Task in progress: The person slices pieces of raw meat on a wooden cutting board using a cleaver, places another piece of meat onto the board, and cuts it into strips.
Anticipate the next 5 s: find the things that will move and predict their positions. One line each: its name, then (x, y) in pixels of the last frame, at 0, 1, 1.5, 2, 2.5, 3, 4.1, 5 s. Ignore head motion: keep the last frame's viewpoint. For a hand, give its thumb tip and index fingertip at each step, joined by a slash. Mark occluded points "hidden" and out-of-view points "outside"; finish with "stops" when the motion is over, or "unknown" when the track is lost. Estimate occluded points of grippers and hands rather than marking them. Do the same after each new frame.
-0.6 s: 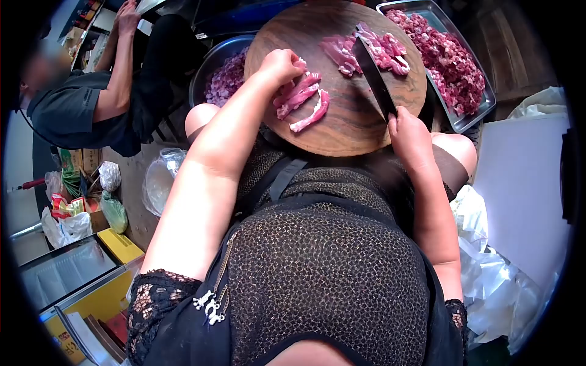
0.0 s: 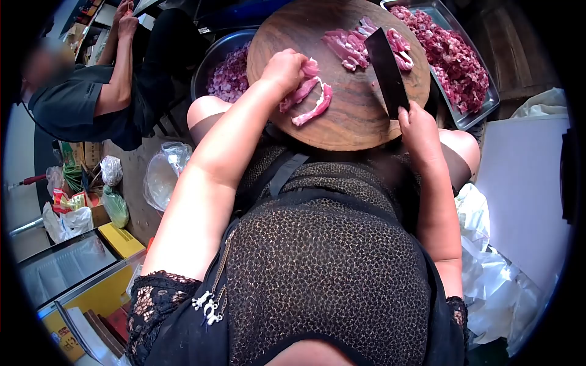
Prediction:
dark steel cleaver: (387, 73) (342, 85) (326, 96) (316, 87) (351, 87) (312, 95) (318, 104) (320, 114)
bunch of raw meat strips: (303, 91) (318, 91) (306, 95) (310, 90) (306, 95) (308, 98) (305, 103) (300, 113)
left hand: (303, 69)/(306, 62) (322, 102)/(313, 80) (305, 117)/(299, 103) (319, 100)/(318, 93) (312, 99)/(305, 78) (314, 108)/(317, 97) (309, 113)/(312, 101) (304, 121)/(305, 112)
right hand: (401, 108)/(405, 112) (371, 120)/(376, 122) (361, 119)/(368, 120) (359, 110)/(360, 109) (382, 115)/(390, 118) (357, 118)/(358, 118) (359, 132)/(365, 134) (358, 140)/(369, 143)

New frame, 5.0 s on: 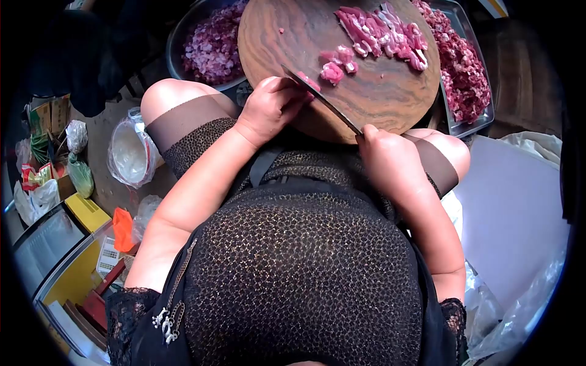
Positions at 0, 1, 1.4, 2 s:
dark steel cleaver: (324, 102) (313, 102) (260, 45) (300, 95)
bunch of raw meat strips: (299, 95) (291, 105) (293, 103) hidden
left hand: (301, 105)/(306, 95) (294, 109)/(299, 98) (295, 108)/(296, 91) (290, 110)/(295, 99)
right hand: (363, 140)/(373, 145) (355, 143)/(363, 144) (298, 80)/(304, 80) (339, 136)/(350, 133)

